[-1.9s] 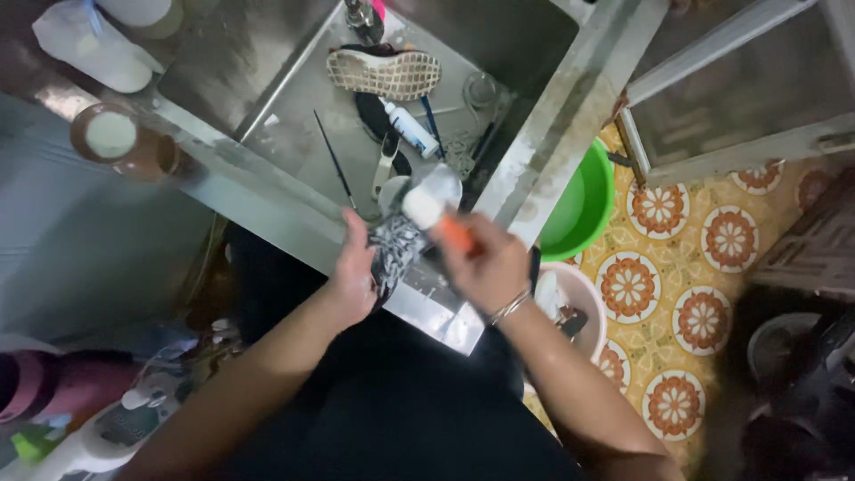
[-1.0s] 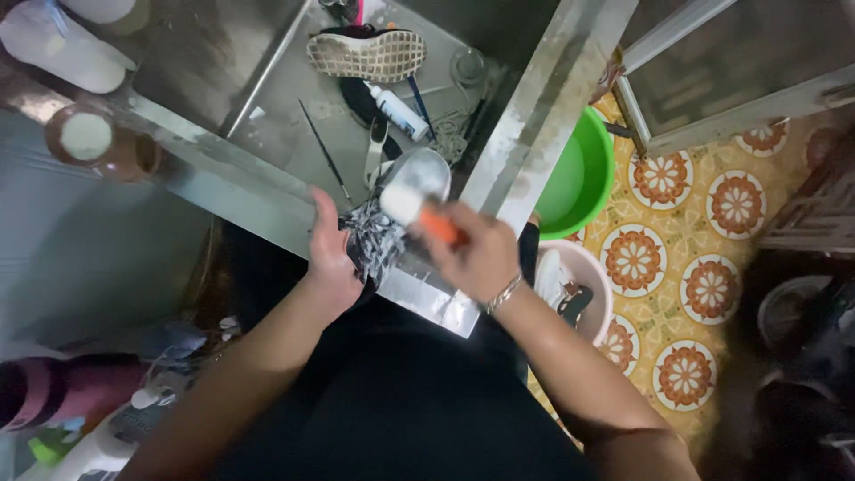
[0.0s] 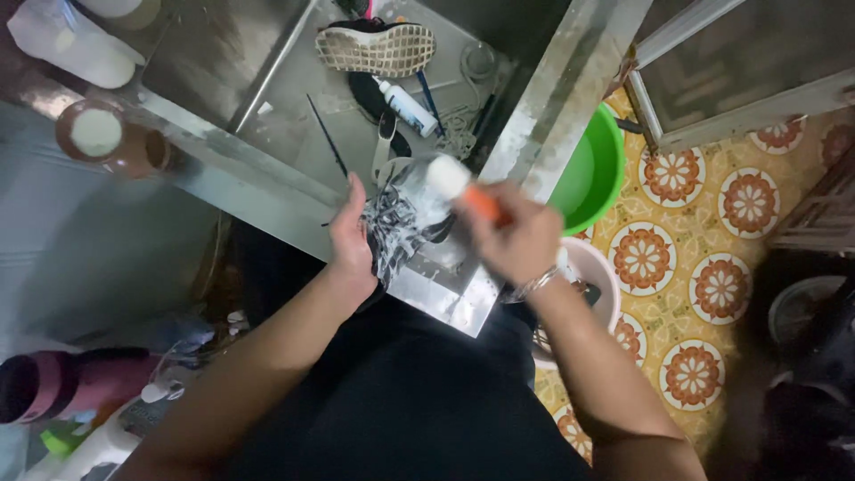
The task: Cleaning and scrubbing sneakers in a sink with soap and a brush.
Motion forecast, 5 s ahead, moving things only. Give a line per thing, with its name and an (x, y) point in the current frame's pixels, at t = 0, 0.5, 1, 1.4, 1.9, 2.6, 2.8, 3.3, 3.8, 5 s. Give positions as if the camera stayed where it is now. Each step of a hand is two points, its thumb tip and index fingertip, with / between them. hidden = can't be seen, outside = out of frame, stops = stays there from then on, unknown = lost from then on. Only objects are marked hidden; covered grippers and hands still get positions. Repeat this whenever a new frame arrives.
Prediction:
soapy black sneaker with red heel tab: (405, 218) (410, 219) (413, 218) (397, 192) (422, 175) (367, 171) (396, 180) (392, 184) (393, 183) (396, 175)
orange and white scrub brush: (466, 191) (462, 232) (503, 154) (451, 228) (478, 199) (445, 213) (462, 211) (448, 255) (440, 238) (472, 215)
left hand: (354, 171)/(418, 176) (353, 180)/(419, 183) (358, 177)/(419, 180) (295, 158)/(405, 161) (406, 264)/(424, 239) (401, 209)/(396, 201) (414, 223)/(410, 219) (431, 226)/(424, 199) (433, 220)/(425, 195) (429, 211)/(414, 191)
right hand: (454, 208)/(470, 198) (463, 224)/(471, 207) (499, 172)/(509, 162) (442, 250)/(433, 223) (462, 230)/(466, 204) (443, 221)/(462, 179) (459, 229)/(460, 206) (443, 270)/(447, 244) (455, 242)/(456, 219) (469, 229)/(478, 214)

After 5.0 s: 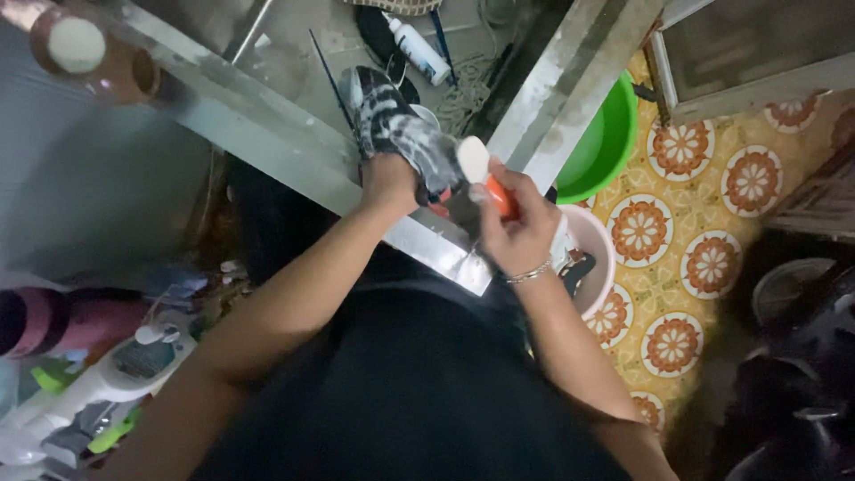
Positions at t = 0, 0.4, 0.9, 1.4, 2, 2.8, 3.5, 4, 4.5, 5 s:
soapy black sneaker with red heel tab: (401, 134) (412, 134) (395, 143) (396, 163) (392, 159) (395, 160) (404, 173) (393, 212) (383, 180) (415, 62)
orange and white scrub brush: (486, 179) (428, 206) (443, 177) (456, 172) (457, 188) (460, 179) (445, 210) (498, 132) (456, 143) (460, 127)
left hand: (434, 174)/(419, 152) (406, 135)/(420, 137) (401, 137)/(426, 148) (411, 185)/(422, 174) (424, 187)/(419, 153) (419, 207)/(432, 158) (396, 234)/(394, 194) (389, 211)/(402, 197) (410, 203)/(413, 180) (407, 118)/(411, 110)
right hand: (481, 194)/(492, 178) (458, 203)/(460, 183) (445, 184)/(459, 156) (443, 202)/(445, 179) (453, 210)/(457, 181) (469, 191)/(480, 170) (470, 208)/(474, 186) (489, 155)/(498, 132) (445, 173)/(450, 154) (461, 115)/(436, 102)

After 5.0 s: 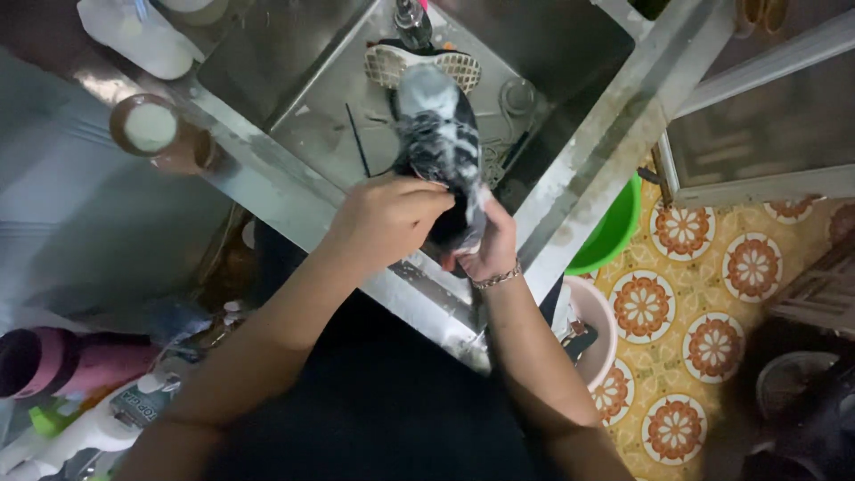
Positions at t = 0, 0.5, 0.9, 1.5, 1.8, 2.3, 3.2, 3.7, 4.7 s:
soapy black sneaker with red heel tab: (441, 150) (434, 131) (417, 101) (436, 95) (466, 111) (485, 120) (510, 148) (515, 151) (433, 99)
orange and white scrub brush: (477, 204) (480, 188) (465, 207) (489, 182) (482, 197) (480, 216) (544, 187) (495, 234) (562, 159)
left hand: (430, 205)/(435, 197) (394, 143)/(439, 148) (379, 105)/(424, 100) (399, 103)/(441, 101) (433, 111)/(463, 107) (444, 123)/(485, 127) (484, 136)/(498, 151) (493, 148)/(504, 151) (397, 90)/(428, 80)
right hand: (479, 196)/(455, 178) (467, 193)/(464, 171) (480, 205)/(477, 190) (497, 204)/(496, 185) (497, 208)/(501, 194) (488, 219)/(495, 218) (520, 203)/(528, 202) (512, 232)/(523, 234) (575, 174)/(565, 177)

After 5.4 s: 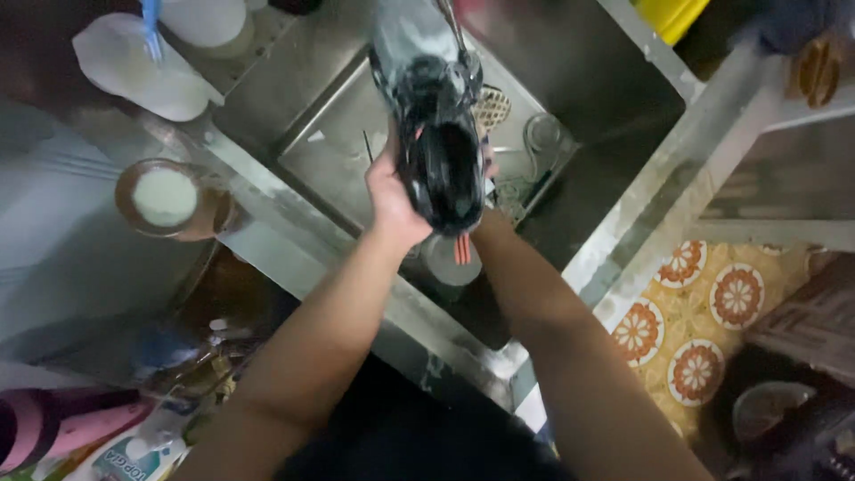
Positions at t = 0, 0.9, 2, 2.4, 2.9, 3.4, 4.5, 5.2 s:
soapy black sneaker with red heel tab: (430, 114) (456, 149) (449, 165) (444, 154) (478, 166) (487, 157) (488, 171) (501, 176)
black scrub brush: hidden (473, 250) (515, 254) (535, 256) (553, 256) (503, 237) (505, 248) (522, 226)
left hand: (392, 116)/(459, 108) (408, 124)/(472, 129) (413, 140)/(466, 144) (396, 128)/(469, 134) (436, 138)/(501, 144) (456, 136)/(505, 143) (437, 142)/(493, 142) (455, 143)/(501, 139)
right hand: (437, 164)/(473, 140) (490, 263)/(492, 256) (463, 260)/(458, 244) (569, 298)/(561, 282) (610, 322)/(598, 289) (505, 282)/(508, 260) (513, 275)/(514, 262) (518, 277)/(521, 260)

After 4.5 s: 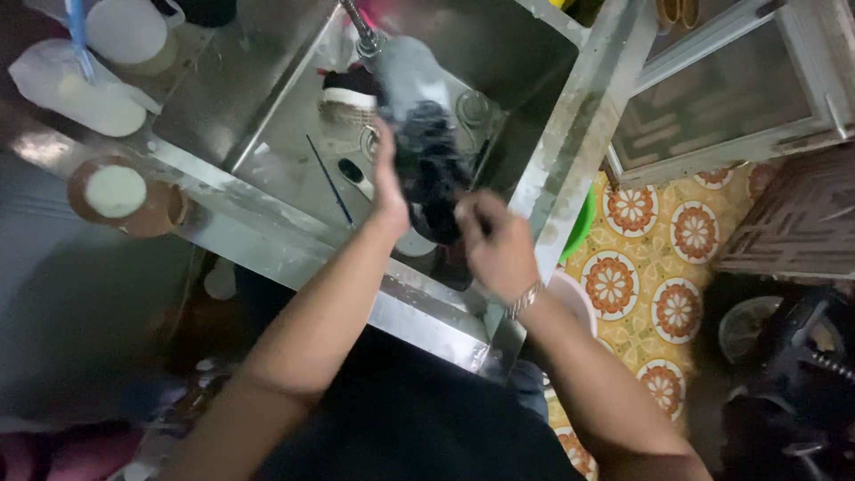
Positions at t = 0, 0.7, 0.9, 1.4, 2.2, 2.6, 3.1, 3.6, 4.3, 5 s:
soapy black sneaker with red heel tab: (422, 138) (435, 140) (413, 121) (451, 142) (422, 125) (436, 130) (456, 142) (434, 133) (449, 135) (454, 143)
black scrub brush: (457, 203) (466, 181) (447, 203) (480, 184) (442, 208) (454, 207) (472, 175) (459, 190) (482, 174) (480, 177)
left hand: (369, 120)/(422, 114) (385, 116)/(428, 110) (380, 109)/(428, 109) (395, 120)/(432, 113) (376, 104)/(422, 103) (394, 105)/(424, 102) (410, 111)/(432, 107) (391, 106)/(422, 101) (393, 103)/(438, 102) (408, 114)/(447, 116)
right hand: (459, 211)/(458, 202) (464, 212)/(464, 198) (457, 228)/(453, 207) (471, 215)/(469, 196) (456, 229)/(449, 228) (462, 228)/(458, 223) (467, 208)/(466, 192) (463, 213)/(461, 195) (469, 200)/(466, 183) (473, 205)/(472, 195)

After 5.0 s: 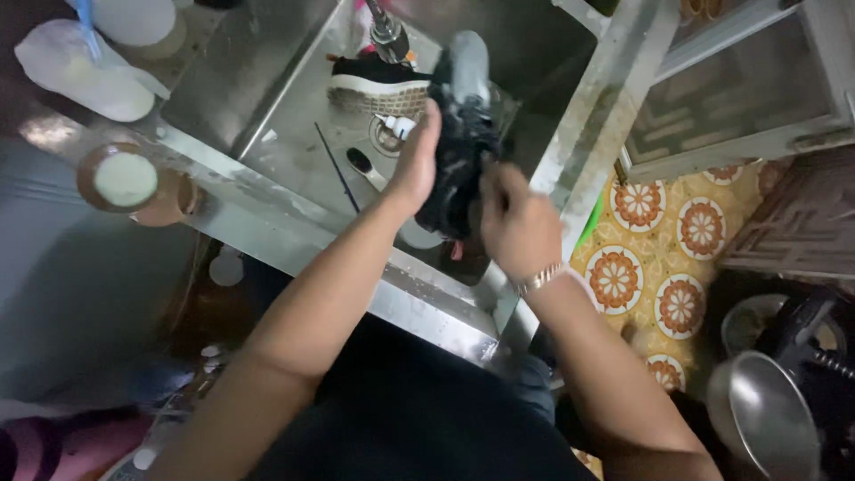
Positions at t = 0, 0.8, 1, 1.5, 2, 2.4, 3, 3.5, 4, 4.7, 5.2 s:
soapy black sneaker with red heel tab: (461, 131) (449, 127) (460, 135) (438, 112) (449, 95) (458, 98) (467, 98) (426, 90) (436, 100) (454, 109) (463, 95)
black scrub brush: (488, 164) (475, 182) (496, 158) (455, 195) (462, 158) (483, 152) (480, 167) (444, 180) (464, 164) (463, 187) (488, 177)
left hand: (415, 99)/(455, 103) (424, 92)/(451, 95) (425, 96)/(449, 94) (407, 87)/(433, 91) (409, 99)/(425, 92) (432, 97)/(452, 103) (423, 97)/(449, 107) (396, 95)/(438, 97) (392, 96)/(437, 95) (424, 101)/(435, 115) (425, 99)/(439, 98)
right hand: (480, 192)/(479, 183) (481, 215)/(481, 200) (498, 197)/(498, 175) (473, 236)/(472, 218) (474, 156)/(466, 158) (492, 180)/(491, 169) (492, 156)/(485, 163) (463, 195)/(462, 176) (473, 198)/(469, 172) (475, 220)/(474, 205) (512, 172)/(504, 185)

